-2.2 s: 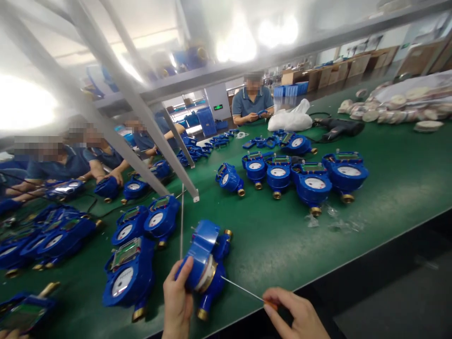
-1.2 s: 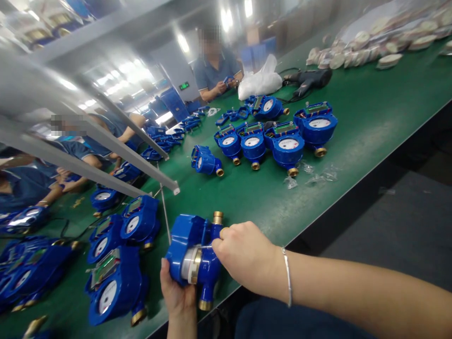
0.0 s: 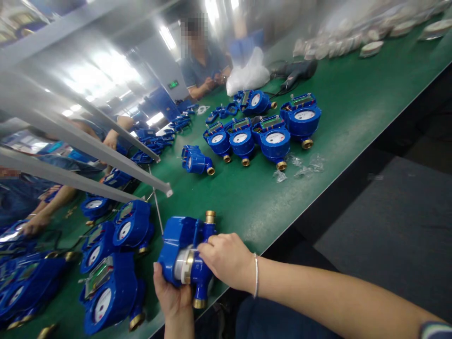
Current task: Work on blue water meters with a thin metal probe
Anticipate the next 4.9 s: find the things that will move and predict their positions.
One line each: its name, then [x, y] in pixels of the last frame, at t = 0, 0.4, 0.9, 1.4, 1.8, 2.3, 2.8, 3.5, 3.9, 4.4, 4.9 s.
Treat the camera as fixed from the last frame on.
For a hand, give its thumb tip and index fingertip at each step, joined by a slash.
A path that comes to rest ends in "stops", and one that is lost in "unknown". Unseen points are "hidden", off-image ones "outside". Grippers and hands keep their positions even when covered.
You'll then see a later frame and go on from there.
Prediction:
thin metal probe with orange handle: [196, 250] [204, 253] [205, 251] [201, 253] [205, 253] [204, 251] [205, 251] [199, 255] [205, 250] [201, 253] [197, 248]
right hand: [205, 254]/[207, 257] [217, 257]/[217, 264] [211, 254]/[215, 259] [208, 257]/[211, 263] [220, 260]/[219, 267] [210, 258]/[213, 262] [216, 256]/[216, 264] [208, 260]/[208, 267] [213, 255]/[217, 261] [211, 261]/[210, 268] [203, 256]/[207, 260]

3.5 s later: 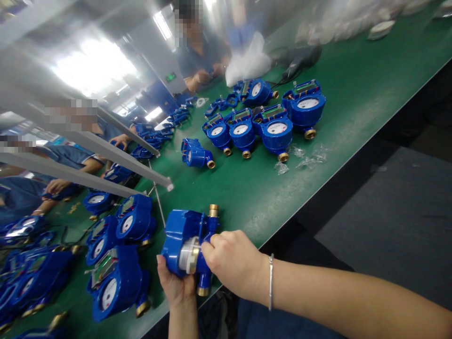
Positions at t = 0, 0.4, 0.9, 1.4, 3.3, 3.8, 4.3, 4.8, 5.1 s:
blue water meter: [189, 247] [188, 245] [188, 245] [189, 245] [219, 234] [223, 231] stops
thin metal probe with orange handle: [200, 247] [206, 242] [202, 245] [198, 240] hidden [222, 235] [225, 225] [241, 226] [238, 223]
left hand: [158, 254]/[174, 241] [155, 253]/[173, 237] [155, 254]/[174, 238] [156, 254]/[174, 238] [241, 246]/[213, 243] [236, 240]/[206, 229] [248, 239]/[202, 229] [241, 239]/[204, 233] [241, 239]/[203, 233]
right hand: [209, 252]/[209, 259] [214, 246]/[218, 253] [212, 253]/[211, 259] [205, 248]/[209, 252] unknown

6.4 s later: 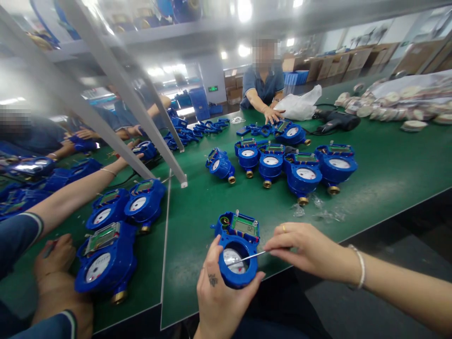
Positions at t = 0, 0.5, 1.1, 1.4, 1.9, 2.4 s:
blue water meter: [238, 251] [237, 252] [234, 253] [242, 258] [227, 265] [222, 268]
thin metal probe with orange handle: [260, 253] [283, 254] [264, 259] [267, 269] [270, 247] [242, 275]
left hand: [252, 268]/[220, 245] [251, 269]/[218, 241] [246, 270]/[213, 242] [250, 281]/[217, 245] [240, 293]/[196, 252] [242, 298]/[194, 253]
right hand: [272, 252]/[265, 255] [305, 254]/[295, 261] [273, 262]/[268, 266] [276, 269]/[276, 276] [273, 252]/[270, 259] [249, 269]/[259, 274]

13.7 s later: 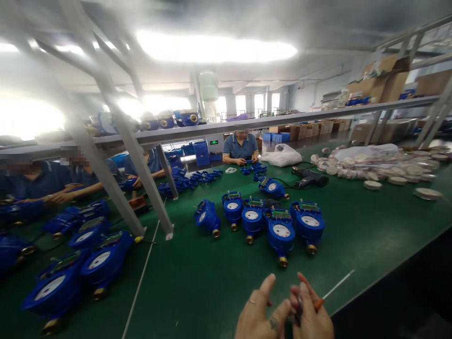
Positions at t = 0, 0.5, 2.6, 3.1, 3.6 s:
thin metal probe with orange handle: [331, 291] [340, 272] hidden hidden outside
blue water meter: [208, 217] [207, 219] [192, 309] [183, 311] [170, 322]
left hand: [271, 312]/[278, 297] [214, 214]/[192, 222] outside/[168, 298] outside/[160, 305] [160, 320]/[151, 310]
right hand: [307, 287]/[300, 284] [316, 257]/[303, 257] unknown

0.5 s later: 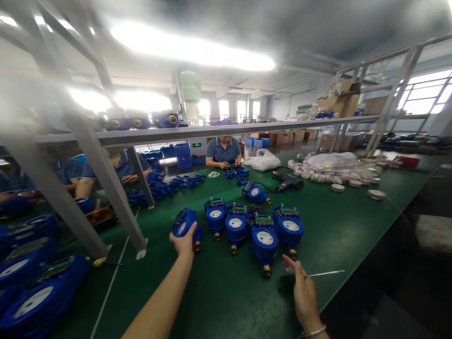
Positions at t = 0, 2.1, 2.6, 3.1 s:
thin metal probe with orange handle: [318, 274] hidden hidden outside
blue water meter: [187, 229] outside outside outside
left hand: [194, 223]/[170, 234] outside/[133, 338] outside outside

